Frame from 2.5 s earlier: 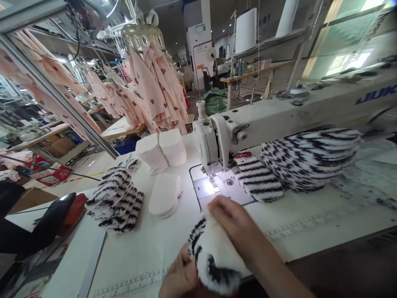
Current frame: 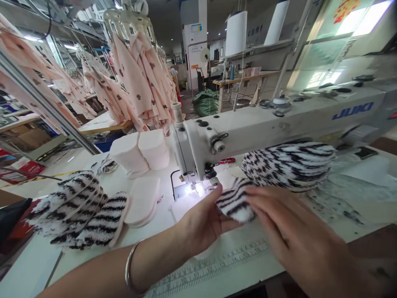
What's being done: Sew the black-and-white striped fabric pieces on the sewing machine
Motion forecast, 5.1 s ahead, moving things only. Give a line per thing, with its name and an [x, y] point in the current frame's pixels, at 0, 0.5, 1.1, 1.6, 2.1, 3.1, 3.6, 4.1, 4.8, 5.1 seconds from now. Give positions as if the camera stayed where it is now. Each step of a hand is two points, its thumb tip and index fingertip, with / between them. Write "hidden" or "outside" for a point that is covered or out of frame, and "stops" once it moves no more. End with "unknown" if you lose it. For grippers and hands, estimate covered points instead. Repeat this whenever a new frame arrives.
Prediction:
black-and-white striped fabric piece: [237, 199] [191, 223] [197, 237] [191, 240] [192, 237] [194, 226] [190, 219] [190, 213] [186, 197] [183, 194]
left hand: [224, 189]/[239, 199] [187, 222]/[185, 212] [190, 226]/[186, 212] [188, 206]/[184, 208] [187, 202]/[185, 198] [184, 213]/[195, 201] [184, 228]/[188, 234] [189, 234]/[201, 227] [183, 205]/[193, 201] [181, 201]/[189, 197]
right hand: [258, 208]/[244, 200] [206, 226]/[200, 212] [211, 238]/[202, 220] [212, 247]/[199, 221] [216, 237]/[203, 216] [212, 213]/[194, 200] [215, 220]/[201, 223] [218, 260]/[198, 237] [206, 223]/[188, 210] [209, 216]/[189, 203]

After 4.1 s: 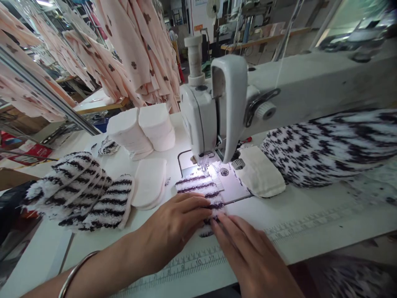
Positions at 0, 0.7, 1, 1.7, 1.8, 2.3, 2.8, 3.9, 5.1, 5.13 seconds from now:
black-and-white striped fabric piece: [202, 197] [196, 178] [193, 174] [190, 175] [190, 175] [194, 197] [205, 191] [200, 185] [197, 181] [196, 180]
left hand: [204, 220]/[217, 214] [194, 189]/[206, 185] [191, 185]/[201, 180] [190, 182]/[198, 182] [189, 182]/[198, 181] [194, 188]/[201, 183] [201, 198]/[206, 186] [201, 204]/[206, 204] [206, 213]/[218, 202] [205, 211]/[217, 201]
right hand: [237, 247]/[213, 222] [222, 209]/[200, 194] [224, 201]/[201, 187] [219, 207]/[200, 186] [219, 209]/[200, 187] [222, 202]/[201, 184] [229, 187]/[208, 184] [251, 222]/[223, 204] [241, 217]/[215, 199] [240, 215]/[215, 197]

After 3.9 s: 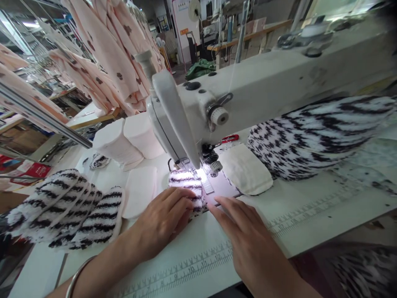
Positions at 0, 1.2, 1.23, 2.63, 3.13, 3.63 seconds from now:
black-and-white striped fabric piece: [187, 190] [185, 187] [185, 186] [173, 198] [173, 230] outside
left hand: [189, 211]/[194, 210] [194, 219]/[206, 206] [194, 217]/[205, 205] [177, 208]/[180, 209] unknown
right hand: [239, 224]/[211, 207] [230, 219]/[204, 203] [229, 217]/[204, 201] [199, 247]/[201, 227] unknown

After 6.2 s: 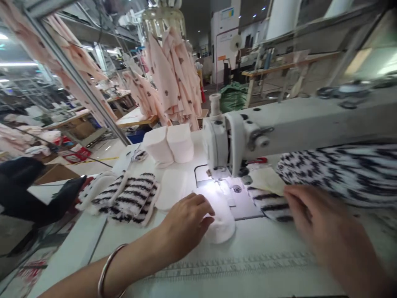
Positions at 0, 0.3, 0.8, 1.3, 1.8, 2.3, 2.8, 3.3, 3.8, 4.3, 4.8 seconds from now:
black-and-white striped fabric piece: [272, 204] [272, 204] [272, 204] [270, 189] [291, 201] [216, 226] [203, 232] [210, 229] [211, 230] [210, 228] [217, 224]
white lining piece: [217, 217] [212, 202] [221, 210] [219, 218] [213, 207] hidden hidden hidden hidden hidden hidden
cream fabric piece: [268, 180] [259, 205] [356, 201] outside outside outside hidden hidden hidden hidden hidden
left hand: [217, 217]/[221, 218] [233, 195]/[255, 219] [227, 233]/[230, 228] [206, 224]/[217, 218] [262, 192]/[286, 216] [218, 215]/[221, 209] [200, 209]/[205, 199] [207, 214]/[206, 206] [205, 201]/[203, 200] [203, 199]/[199, 201] [211, 218]/[226, 204]
right hand: [288, 200]/[284, 194] [293, 235]/[280, 218] unknown

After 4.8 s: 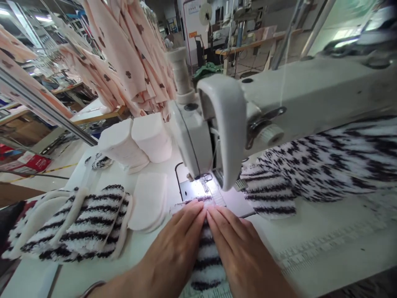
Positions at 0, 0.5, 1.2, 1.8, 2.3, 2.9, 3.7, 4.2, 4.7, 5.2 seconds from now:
black-and-white striped fabric piece: [206, 244] [203, 227] [201, 225] [198, 211] [193, 192] [189, 193] [192, 213] [200, 210] [196, 203] [193, 204]
left hand: [198, 234]/[213, 213] [195, 212]/[208, 196] [193, 239]/[196, 243] [201, 239]/[215, 228] [193, 208]/[205, 200] [192, 202]/[194, 205] [192, 203]/[198, 201] [195, 216]/[201, 206] [205, 227]/[209, 220] [194, 233]/[206, 227]
right hand: [230, 240]/[207, 214] [222, 217]/[204, 198] [234, 225]/[214, 230] [237, 273]/[213, 240] [223, 228]/[202, 209] [233, 206]/[207, 198] [226, 223]/[201, 199] [228, 209]/[205, 198] [263, 245]/[224, 217] [255, 249]/[221, 222]

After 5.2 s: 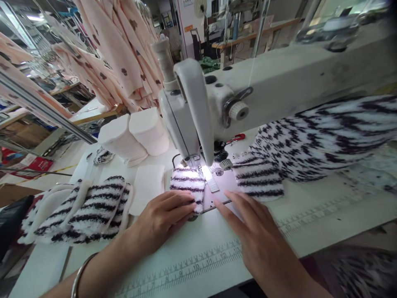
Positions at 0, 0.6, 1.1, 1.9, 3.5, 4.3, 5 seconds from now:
black-and-white striped fabric piece: [187, 187] [188, 182] [176, 166] [176, 164] outside [174, 264] outside
left hand: [189, 213]/[200, 208] [199, 207]/[208, 197] [190, 189]/[197, 178] [185, 185]/[191, 183] [193, 288]/[194, 269] [147, 252]/[189, 261] [133, 287]/[153, 259]
right hand: [244, 224]/[213, 203] [232, 212]/[208, 196] [223, 195]/[202, 180] [239, 218]/[210, 199] [210, 285]/outside [166, 222]/[174, 232] [162, 278]/[162, 249]

